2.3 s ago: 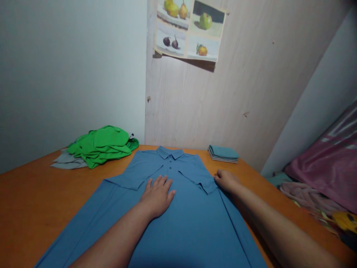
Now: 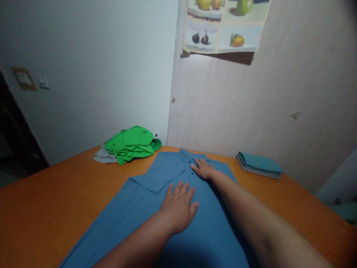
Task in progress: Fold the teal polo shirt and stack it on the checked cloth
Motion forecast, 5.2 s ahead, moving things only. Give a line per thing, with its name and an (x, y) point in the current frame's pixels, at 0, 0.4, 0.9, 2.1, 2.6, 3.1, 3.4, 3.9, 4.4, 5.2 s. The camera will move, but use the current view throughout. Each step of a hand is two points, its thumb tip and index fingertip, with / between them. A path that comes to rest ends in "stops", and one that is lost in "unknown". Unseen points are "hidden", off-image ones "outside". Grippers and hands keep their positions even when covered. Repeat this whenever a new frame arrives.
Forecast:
teal polo shirt: (183, 214) (183, 214) (183, 214) (183, 214) (183, 214) (183, 214) (183, 214) (191, 218) (189, 224) (184, 257)

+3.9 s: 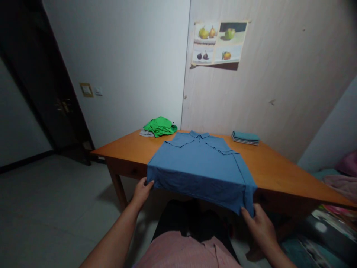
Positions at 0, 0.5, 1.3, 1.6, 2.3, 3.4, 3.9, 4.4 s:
teal polo shirt: (198, 164) (197, 164) (196, 169) (197, 169) (196, 172) (199, 166) (201, 150) (199, 152)
right hand: (242, 209)/(246, 211) (253, 203)/(248, 205) (268, 216)/(261, 217) (268, 214)/(263, 214) (264, 217)/(259, 221) (279, 185)/(279, 186) (264, 149)/(266, 145) (242, 141)/(242, 136)

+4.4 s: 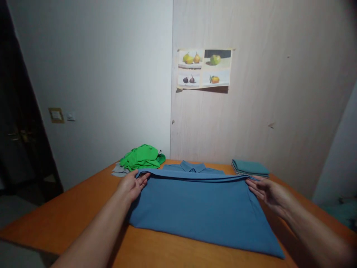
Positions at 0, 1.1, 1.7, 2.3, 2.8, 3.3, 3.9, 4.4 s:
teal polo shirt: (195, 205) (198, 180) (191, 181) stops
right hand: (255, 185)/(253, 177) (219, 167)/(218, 166) (194, 169)/(197, 166) (194, 171)/(198, 167) (216, 171)/(217, 169) (252, 213)/(244, 204) (245, 197)/(245, 198) (215, 197)/(211, 192)

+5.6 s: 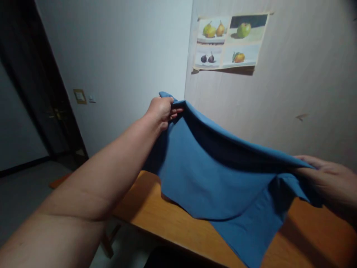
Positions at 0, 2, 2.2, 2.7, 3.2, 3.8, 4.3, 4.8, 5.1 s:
teal polo shirt: (223, 175) (202, 190) stops
left hand: (176, 99)/(174, 99) (140, 186)/(136, 181) (152, 181)/(151, 177) (166, 203)/(164, 187) (200, 184)/(198, 181) (212, 179)/(209, 171) (208, 175)/(207, 172) (202, 168)/(198, 169) (209, 169)/(204, 161)
right hand: (285, 164)/(283, 166) (311, 257)/(288, 240) (299, 231)/(286, 222) (271, 234)/(269, 216) (244, 216)/(243, 200) (241, 204)/(239, 196) (209, 167)/(212, 162) (209, 170)/(212, 166) (208, 170)/(211, 166)

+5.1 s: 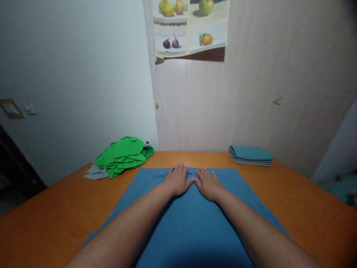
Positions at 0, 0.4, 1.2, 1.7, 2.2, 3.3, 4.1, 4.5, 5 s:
right hand: (194, 179)/(197, 171) (194, 179)/(197, 171) (208, 172)/(209, 166) (224, 163)/(220, 162) (212, 166)/(209, 160) (199, 182)/(202, 173) stops

